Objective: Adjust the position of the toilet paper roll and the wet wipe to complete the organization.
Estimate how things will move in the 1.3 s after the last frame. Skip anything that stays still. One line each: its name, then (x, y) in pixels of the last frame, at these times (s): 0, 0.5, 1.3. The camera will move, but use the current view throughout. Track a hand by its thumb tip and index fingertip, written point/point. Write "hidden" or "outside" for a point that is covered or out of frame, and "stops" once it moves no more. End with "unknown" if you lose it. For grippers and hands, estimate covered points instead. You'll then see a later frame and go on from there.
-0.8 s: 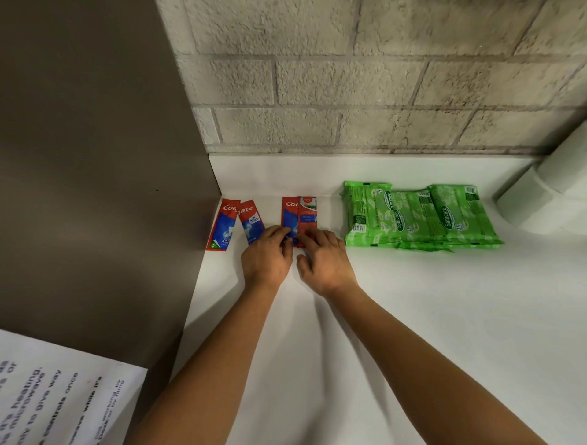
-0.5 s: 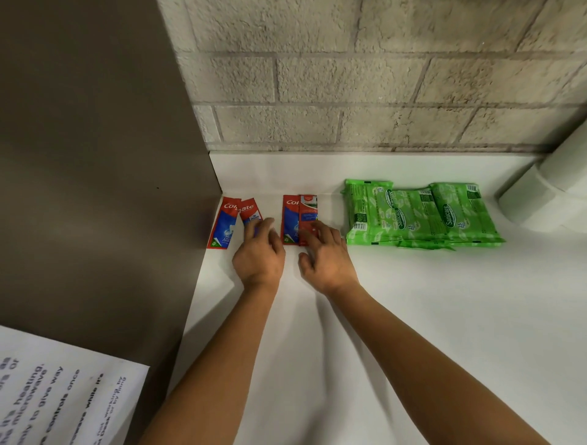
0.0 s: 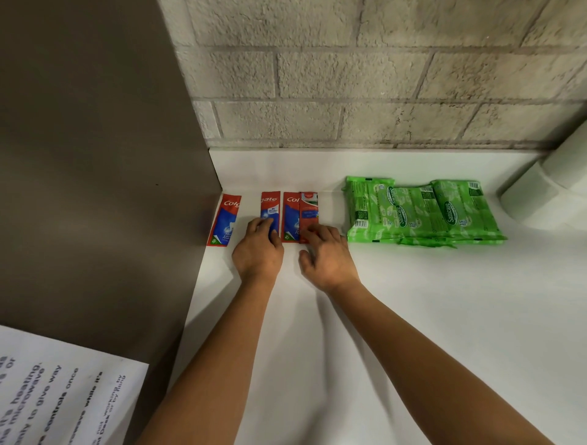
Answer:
red and blue Colgate toothpaste sachet: (225, 220) (225, 220) (249, 214)
left hand: (275, 229)/(265, 217) (278, 229)/(269, 216) (253, 236)/(245, 221)

